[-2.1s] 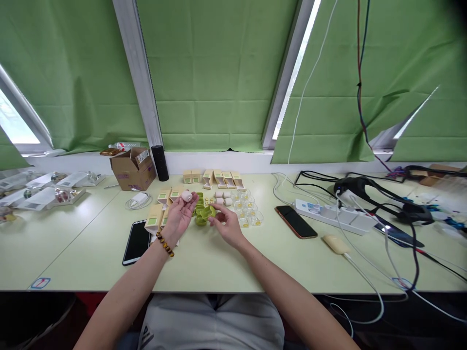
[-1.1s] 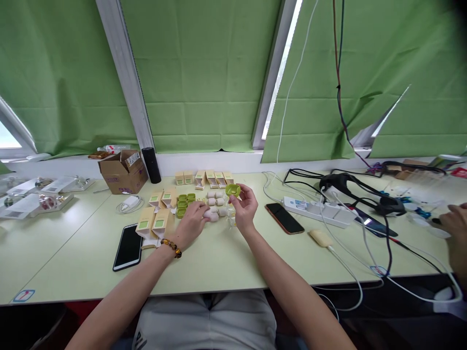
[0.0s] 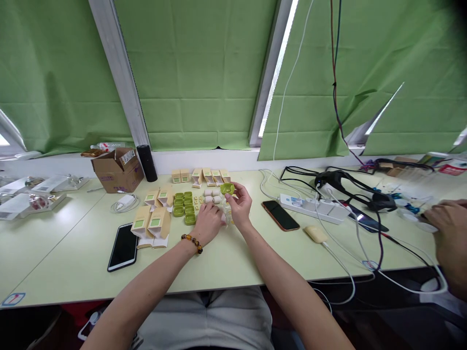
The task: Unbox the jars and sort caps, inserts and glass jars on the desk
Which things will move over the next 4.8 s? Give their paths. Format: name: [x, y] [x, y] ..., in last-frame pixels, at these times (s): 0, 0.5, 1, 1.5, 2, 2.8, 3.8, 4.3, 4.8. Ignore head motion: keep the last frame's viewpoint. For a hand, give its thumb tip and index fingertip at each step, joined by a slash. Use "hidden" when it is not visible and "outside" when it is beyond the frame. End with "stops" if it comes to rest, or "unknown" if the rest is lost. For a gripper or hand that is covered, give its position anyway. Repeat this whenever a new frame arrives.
green jar cap: [227, 189] [227, 189] [227, 190] [226, 190] [208, 196] [200, 207] stops
left hand: [225, 223]/[222, 217] [224, 219]/[222, 215] [224, 220]/[222, 216] [221, 214]/[220, 210] [185, 197]/[186, 203] [193, 207]/[195, 203] [193, 207]/[196, 200] [192, 206]/[193, 205] [193, 208]/[193, 208]
right hand: [226, 194]/[231, 184] [226, 194]/[230, 184] [226, 194]/[230, 185] [225, 195]/[230, 185] [207, 202]/[212, 190] [197, 215]/[197, 199] [199, 210]/[199, 198] stops

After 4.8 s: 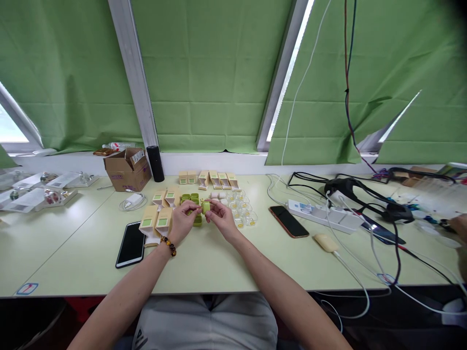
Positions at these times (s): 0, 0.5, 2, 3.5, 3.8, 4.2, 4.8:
green jar cap: [206, 207] [207, 204] [204, 211] [184, 203] [186, 201] [184, 193] [185, 219]
left hand: [201, 209]/[200, 209] [200, 208]/[196, 193] [199, 214]/[208, 204] [191, 199]/[190, 200] [187, 196]/[187, 199] [180, 192]/[187, 196] [184, 220]/[185, 221]
right hand: [205, 212]/[205, 202] [206, 211]/[209, 195] [212, 209]/[207, 211] [206, 215]/[204, 216] [213, 209]/[210, 211] [213, 219]/[208, 220] [212, 223]/[204, 223]

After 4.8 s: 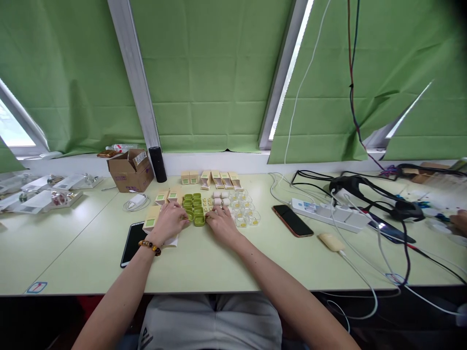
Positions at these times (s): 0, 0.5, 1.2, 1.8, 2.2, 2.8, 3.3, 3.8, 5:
small cream carton with green label: [194, 178] [194, 178] [194, 178] [194, 178] [194, 178] [194, 178] [194, 178] [194, 178] [208, 208]
left hand: [187, 220]/[188, 221] [188, 223]/[187, 226] [187, 227]/[186, 229] [186, 226]/[186, 228] [184, 220]/[184, 222] [175, 198]/[179, 200] [185, 186]/[185, 180] [193, 184]/[193, 170] [204, 195]/[199, 196]
right hand: [215, 222]/[207, 223] [216, 221]/[208, 221] [218, 213]/[213, 216] [219, 213]/[215, 216] [219, 213]/[214, 216] [204, 229]/[209, 232] [205, 243]/[210, 246] [205, 245]/[209, 247] [207, 219]/[212, 193]

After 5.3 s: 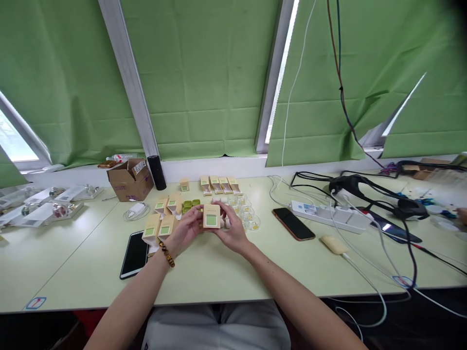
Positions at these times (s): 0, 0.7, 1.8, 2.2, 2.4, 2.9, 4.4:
left hand: [200, 212]/[206, 207] [207, 220]/[199, 203] [207, 224]/[211, 211] [206, 224]/[211, 210] [203, 223]/[204, 207] [204, 222]/[208, 205] [201, 223]/[215, 209]
right hand: [209, 227]/[215, 203] [212, 225]/[220, 200] [214, 223]/[217, 206] [219, 220]/[220, 206] [227, 215]/[227, 203] [233, 212]/[226, 205] [222, 216]/[217, 213]

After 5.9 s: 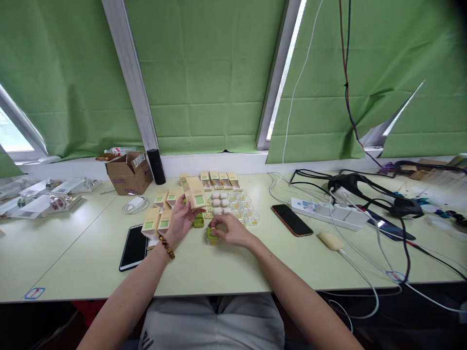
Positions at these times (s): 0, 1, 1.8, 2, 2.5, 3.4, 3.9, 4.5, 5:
small cream carton with green label: [196, 193] [201, 198] [207, 197] [206, 198] [210, 199] [210, 197] [212, 200] [214, 203] [204, 193]
left hand: [191, 201]/[191, 193] [197, 203]/[198, 198] [203, 209]/[198, 196] [203, 210]/[198, 196] [205, 223]/[202, 198] [208, 211]/[203, 199] [204, 209]/[202, 200] [206, 210]/[204, 212] [194, 205]/[191, 204]
right hand: [213, 231]/[212, 230] [207, 201]/[203, 200] [211, 203]/[208, 200] [210, 204]/[208, 199] [215, 201]/[211, 201] [213, 203]/[209, 202] [214, 202]/[213, 200] [214, 204]/[215, 203] [212, 206]/[216, 195]

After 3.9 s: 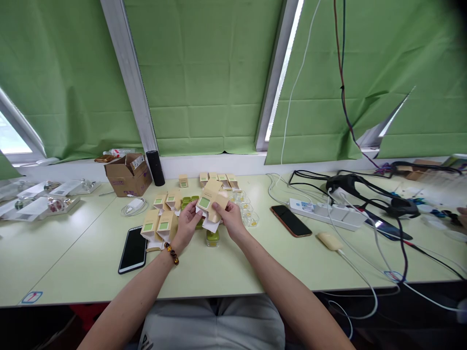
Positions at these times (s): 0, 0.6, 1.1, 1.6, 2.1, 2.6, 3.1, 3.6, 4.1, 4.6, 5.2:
small cream carton with green label: [212, 201] [214, 204] [204, 195] [207, 206] [198, 195] [199, 189] [191, 180] [193, 180] stops
glass jar with green cap: [212, 238] [212, 238] [212, 238] [212, 238] [212, 238] [212, 238] [212, 238] [212, 238] [212, 238] [214, 234] [206, 213]
left hand: [203, 210]/[202, 202] [206, 211]/[204, 213] [194, 207]/[191, 205] [196, 215]/[202, 219] [193, 200]/[185, 204] [195, 199]/[191, 204] [189, 181]/[187, 184] unknown
right hand: [213, 203]/[213, 201] [214, 205]/[214, 204] [212, 208]/[215, 196] [212, 215]/[214, 204] [209, 210]/[211, 204] [209, 208]/[207, 201] [223, 213]/[219, 207] [225, 214]/[221, 209] [225, 217]/[222, 212] [227, 239]/[213, 227] [209, 222]/[209, 208]

